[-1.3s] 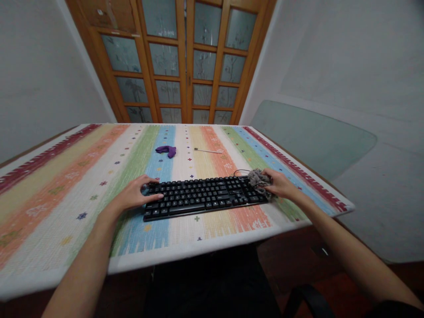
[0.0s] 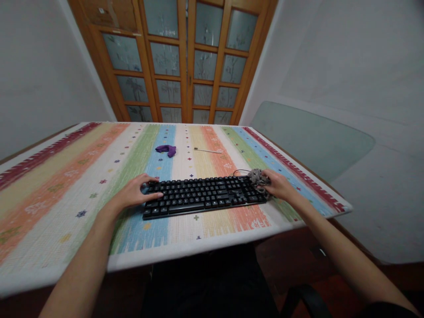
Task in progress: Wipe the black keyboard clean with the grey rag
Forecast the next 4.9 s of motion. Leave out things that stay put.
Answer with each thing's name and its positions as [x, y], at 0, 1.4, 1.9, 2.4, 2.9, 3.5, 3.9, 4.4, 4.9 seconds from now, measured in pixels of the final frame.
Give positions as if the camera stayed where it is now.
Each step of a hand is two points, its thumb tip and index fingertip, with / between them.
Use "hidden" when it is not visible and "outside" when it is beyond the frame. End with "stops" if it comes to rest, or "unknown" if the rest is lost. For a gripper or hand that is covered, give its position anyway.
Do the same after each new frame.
grey rag: [258, 180] [151, 196] [173, 194] [198, 191] [219, 189] [228, 188] [244, 175] [237, 185] [236, 186]
left hand: [162, 195]/[159, 185] [153, 177]/[158, 182] [155, 178]/[159, 184] stops
right hand: [259, 186]/[261, 181] [160, 199]/[154, 189] [182, 197]/[176, 189] [205, 194]/[201, 189] [225, 192]/[221, 187] [236, 192]/[232, 186] [242, 180]/[250, 174] [240, 191]/[243, 187] [238, 192]/[241, 188]

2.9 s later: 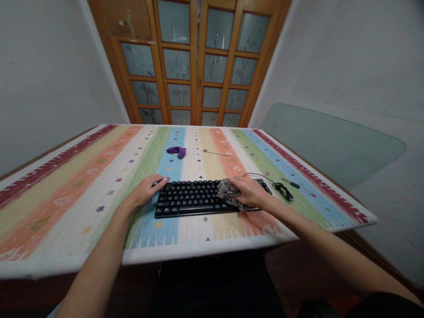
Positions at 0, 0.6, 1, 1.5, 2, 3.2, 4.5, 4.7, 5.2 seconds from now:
grey rag: [228, 192] [237, 190] [255, 178] [247, 189] [246, 189] [266, 191] [154, 201] [152, 206] [172, 202]
right hand: [234, 194]/[230, 189] [246, 196]/[241, 189] [253, 183]/[261, 177] [250, 195]/[254, 191] [248, 195]/[251, 191] [275, 194]/[270, 191] [154, 211]/[159, 198] [154, 213]/[156, 200] [179, 207]/[177, 197]

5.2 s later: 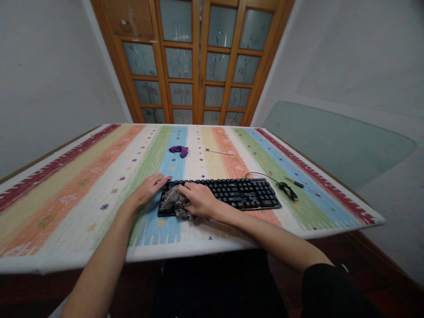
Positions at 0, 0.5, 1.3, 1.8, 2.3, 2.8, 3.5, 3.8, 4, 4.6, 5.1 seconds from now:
grey rag: [175, 201] [199, 199] [228, 197] [243, 197] [250, 188] [251, 196] [262, 197] [275, 185] [271, 189] [276, 198] [256, 187]
right hand: [181, 206]/[179, 196] [204, 204]/[203, 197] [228, 203]/[230, 197] [242, 202]/[246, 197] [246, 193]/[256, 189] [247, 200]/[256, 199] [262, 200]/[267, 198] [268, 185]/[279, 185] [267, 191]/[277, 189] [273, 199]/[280, 197] [265, 190]/[260, 185]

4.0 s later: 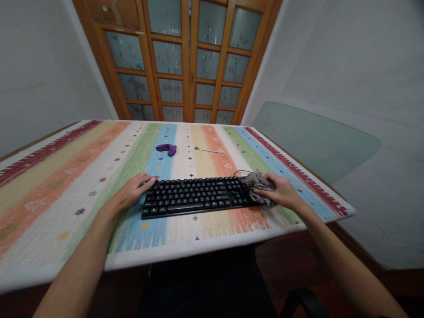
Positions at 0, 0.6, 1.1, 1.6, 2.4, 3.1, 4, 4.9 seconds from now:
grey rag: [258, 186] [263, 194] [244, 185] [250, 193] [255, 199] [215, 192] [197, 195] [185, 204]
right hand: [254, 189]/[264, 186] [260, 196]/[266, 194] [253, 187]/[248, 183] [261, 195]/[251, 195] [265, 199]/[256, 201] [225, 198]/[212, 198] [207, 202]/[193, 197] [199, 212]/[182, 209]

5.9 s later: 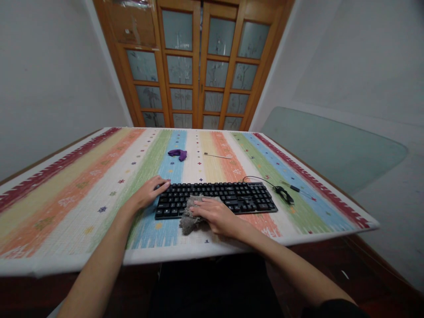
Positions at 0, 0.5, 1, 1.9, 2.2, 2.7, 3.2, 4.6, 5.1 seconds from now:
grey rag: [192, 214] [199, 187] [198, 203] [181, 202] [184, 213] [172, 187] [173, 200] [163, 210] [159, 214]
right hand: [206, 220]/[191, 215] [211, 190]/[200, 184] [212, 206]/[203, 204] [196, 203]/[185, 202] [201, 215]/[189, 215] [185, 189]/[176, 191] [186, 204]/[178, 206] [174, 209]/[170, 212] [163, 214]/[161, 214]

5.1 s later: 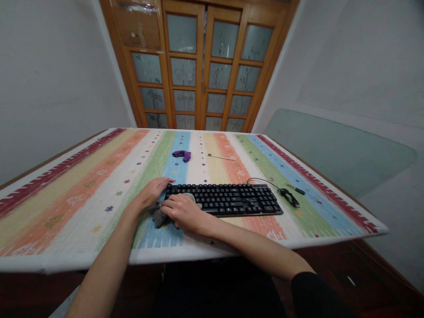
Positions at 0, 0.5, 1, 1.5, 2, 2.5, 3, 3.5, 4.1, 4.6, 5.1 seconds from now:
grey rag: [164, 214] [171, 217] [196, 217] [218, 214] [238, 212] [245, 212] [259, 207] [269, 215] [264, 200] [271, 210] [244, 191]
right hand: [168, 214]/[166, 214] [181, 219]/[176, 221] [211, 219]/[200, 220] [233, 218]/[220, 215] [257, 218]/[241, 211] [261, 217]/[247, 212] [275, 209]/[259, 204] [282, 212]/[269, 209] [278, 207]/[264, 202] [284, 208]/[270, 204] [256, 193]/[244, 191]

